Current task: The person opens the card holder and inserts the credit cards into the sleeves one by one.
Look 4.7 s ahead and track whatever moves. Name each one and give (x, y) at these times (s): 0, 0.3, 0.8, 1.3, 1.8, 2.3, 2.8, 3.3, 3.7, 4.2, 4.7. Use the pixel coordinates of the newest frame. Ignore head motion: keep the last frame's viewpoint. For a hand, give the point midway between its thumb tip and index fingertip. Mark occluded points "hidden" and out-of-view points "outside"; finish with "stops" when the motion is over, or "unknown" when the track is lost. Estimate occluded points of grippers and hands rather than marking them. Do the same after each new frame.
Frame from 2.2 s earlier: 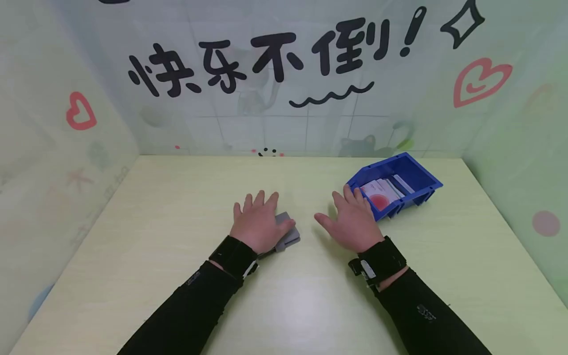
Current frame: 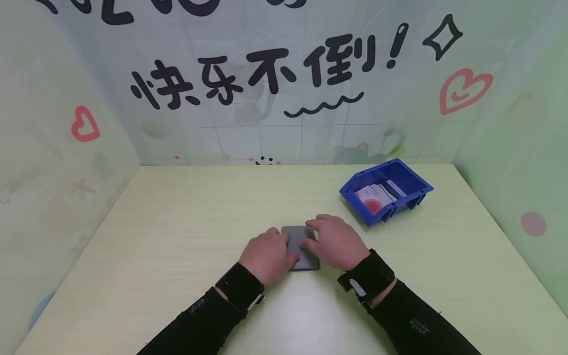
gray card holder: (300, 248) (301, 252) (305, 252) (307, 251) (307, 250) (306, 251) (308, 251) (314, 249) (317, 248) (315, 246) (308, 248)
left hand: (288, 247) (293, 253) (301, 259) (305, 258) (304, 260) (304, 258) (305, 260) (309, 254) (319, 251) (314, 244) (296, 233)
right hand: (301, 232) (299, 246) (301, 249) (300, 245) (300, 245) (300, 245) (309, 248) (321, 241) (326, 241) (324, 241) (321, 240)

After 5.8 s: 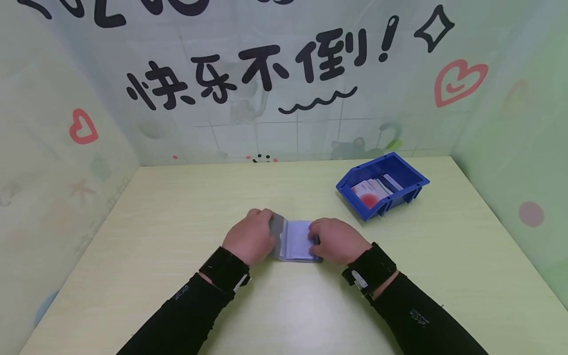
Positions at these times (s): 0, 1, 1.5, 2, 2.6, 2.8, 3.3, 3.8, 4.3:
red and white card: (367, 194) (367, 194) (367, 194) (367, 194) (357, 188) (357, 190) (357, 192) (357, 191) (361, 190)
left hand: (268, 223) (273, 238) (274, 231) (276, 229) (276, 228) (276, 229) (278, 231) (283, 230) (284, 227)
right hand: (305, 245) (306, 242) (319, 209) (351, 189) (359, 195) (361, 194) (360, 195) (360, 190) (358, 183)

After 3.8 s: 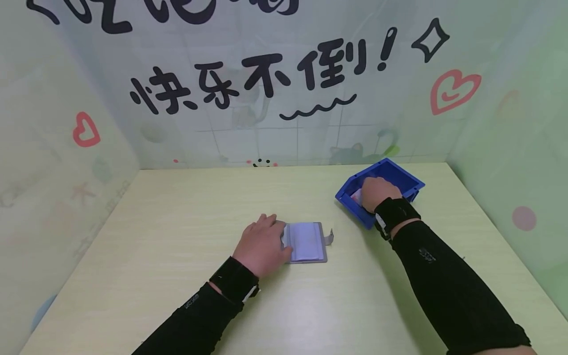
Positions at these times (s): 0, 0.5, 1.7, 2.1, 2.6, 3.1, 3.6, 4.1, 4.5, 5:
red and white card: (358, 196) (361, 195) (322, 206) (304, 223) (289, 229) (283, 234) (284, 238) (287, 239) stops
left hand: (284, 234) (285, 231) (290, 219) (292, 215) (281, 219) (276, 223) stops
right hand: (360, 195) (358, 188) (322, 197) (303, 213) (303, 229) (304, 244) unknown

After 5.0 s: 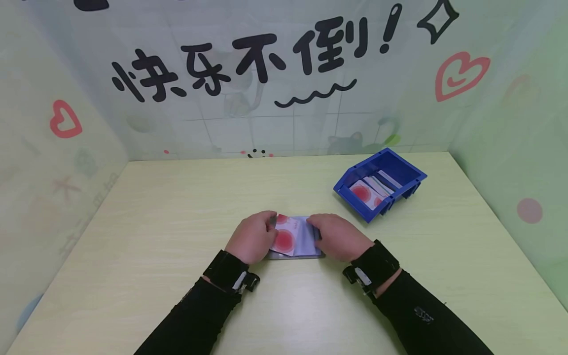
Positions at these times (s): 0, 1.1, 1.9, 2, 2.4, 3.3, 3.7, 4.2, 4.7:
red and white card: (285, 236) (298, 235) (299, 233) (297, 232) (293, 226) (277, 232) (275, 235) (281, 236) (281, 236)
left hand: (273, 220) (285, 228) (294, 236) (296, 231) (296, 234) (268, 216) (266, 224) (269, 231) (273, 234)
right hand: (306, 229) (305, 228) (303, 218) (301, 218) (295, 221) (298, 235) (298, 236) (307, 229) (354, 192)

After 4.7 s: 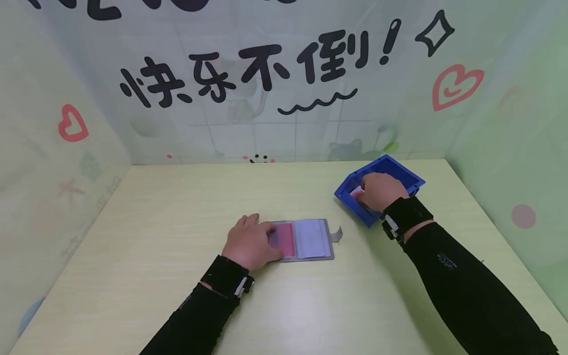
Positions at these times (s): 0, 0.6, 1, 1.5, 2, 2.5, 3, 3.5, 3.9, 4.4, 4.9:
red and white card: (359, 194) (357, 195) (359, 194) (362, 193) (369, 183) (314, 223) (305, 233) (301, 234) (299, 235) (293, 237) (288, 238)
right hand: (354, 197) (360, 199) (362, 195) (361, 192) (360, 176) (308, 207) (300, 216) (297, 217) (295, 219) (293, 221) (290, 224)

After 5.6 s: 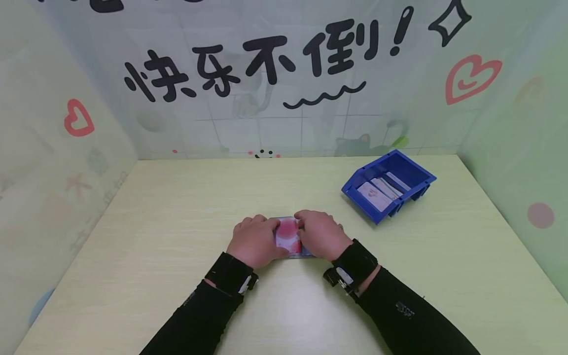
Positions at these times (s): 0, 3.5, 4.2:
right hand: (292, 222) (370, 190) (370, 179)

